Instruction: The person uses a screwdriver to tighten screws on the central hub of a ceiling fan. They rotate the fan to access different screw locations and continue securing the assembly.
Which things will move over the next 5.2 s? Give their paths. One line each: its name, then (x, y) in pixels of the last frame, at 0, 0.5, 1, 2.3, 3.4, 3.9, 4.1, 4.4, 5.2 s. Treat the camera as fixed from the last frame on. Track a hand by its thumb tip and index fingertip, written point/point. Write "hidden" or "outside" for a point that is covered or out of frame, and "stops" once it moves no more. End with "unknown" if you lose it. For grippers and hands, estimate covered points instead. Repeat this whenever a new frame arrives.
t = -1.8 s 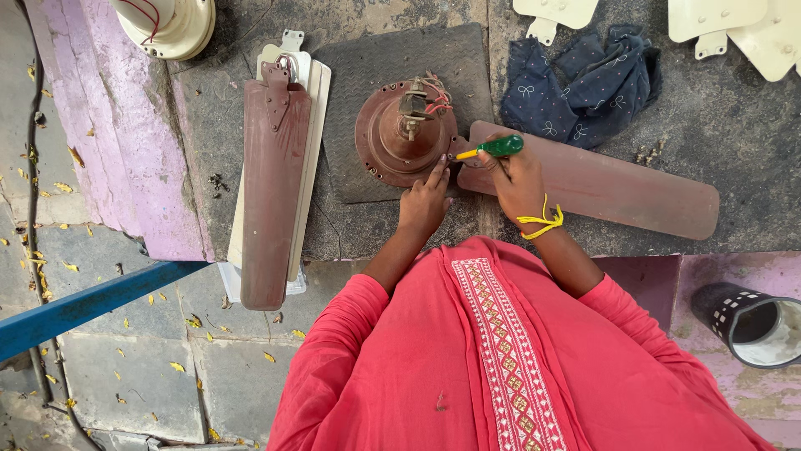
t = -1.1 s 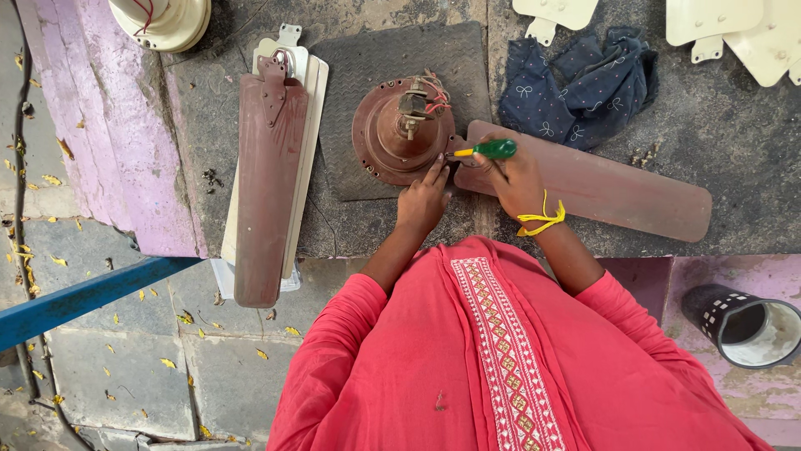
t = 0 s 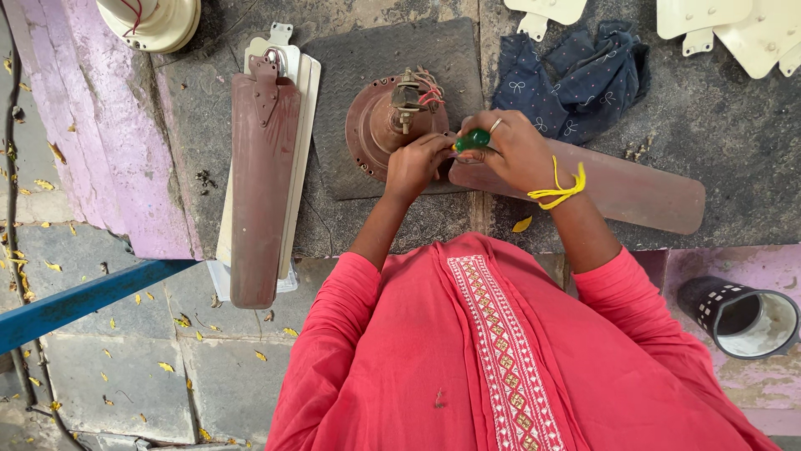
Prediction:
green and yellow screwdriver: (469, 142) (466, 147) (456, 153) (458, 144) (456, 146) (451, 150) (452, 151) (456, 143) (518, 133)
left hand: (452, 153)/(454, 142) (452, 151)/(449, 143) (438, 154)/(449, 144) (446, 155)/(448, 146) (444, 154)/(447, 145) (444, 157)/(441, 150) (445, 158)/(446, 146) (447, 155)/(446, 145) (428, 166)/(425, 155)
right hand: (463, 154)/(469, 131) (461, 156)/(459, 135) (457, 162)/(446, 146) (468, 153)/(461, 133) (465, 157)/(463, 145) (460, 167)/(461, 155) (467, 161)/(461, 151) (465, 157)/(463, 143) (561, 123)/(573, 111)

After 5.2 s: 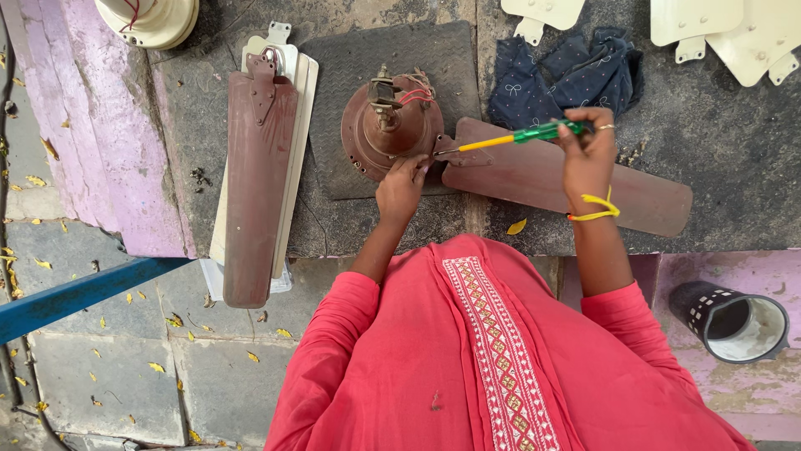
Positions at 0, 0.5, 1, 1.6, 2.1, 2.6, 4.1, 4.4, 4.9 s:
green and yellow screwdriver: (516, 137) (513, 163) (516, 171) (513, 177) (489, 190) (478, 221) (479, 218) (501, 217) (649, 141)
small metal screw: (434, 155) (430, 161) (440, 168) (445, 157) (463, 165) (473, 186) hidden hidden hidden
left hand: (426, 168)/(423, 157) (430, 169)/(424, 156) (425, 162)/(425, 149) (445, 156)/(443, 156) (461, 168)/(465, 164) (469, 184)/(469, 185) (464, 187)/(463, 186) (478, 172)/(477, 170) (517, 162)/(518, 154)
right hand: (558, 127)/(571, 116) (569, 162)/(581, 157) (571, 166)/(582, 163) (566, 170)/(575, 166) (517, 192)/(528, 187) (478, 192)/(483, 186) (493, 230)/(493, 217) (515, 238)/(519, 223) (647, 186)/(661, 173)

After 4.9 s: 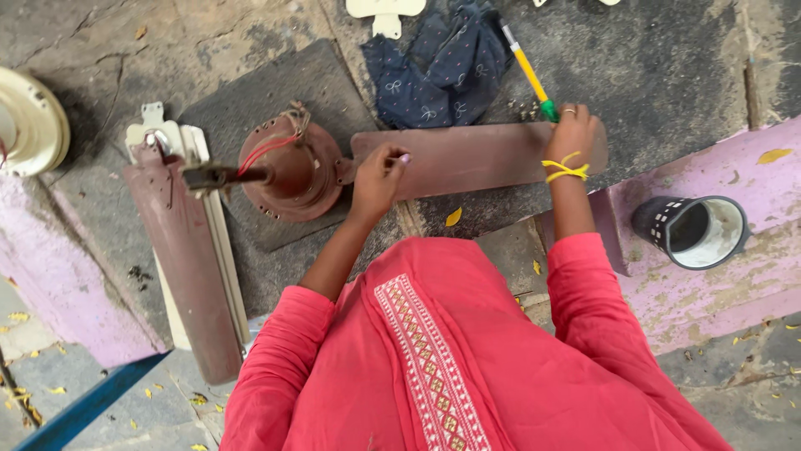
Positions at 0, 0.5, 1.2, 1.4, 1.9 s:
green and yellow screwdriver: (536, 85) (543, 84) (519, 72) stops
left hand: (409, 160)/(408, 151) (452, 191)/(466, 164) (332, 207)/(331, 197) (318, 209)/(317, 201) (325, 215)/(323, 205)
right hand: (555, 126)/(562, 110) (528, 133)/(535, 111) (393, 145)/(385, 126) (395, 157)/(383, 126) (408, 178)/(365, 120)

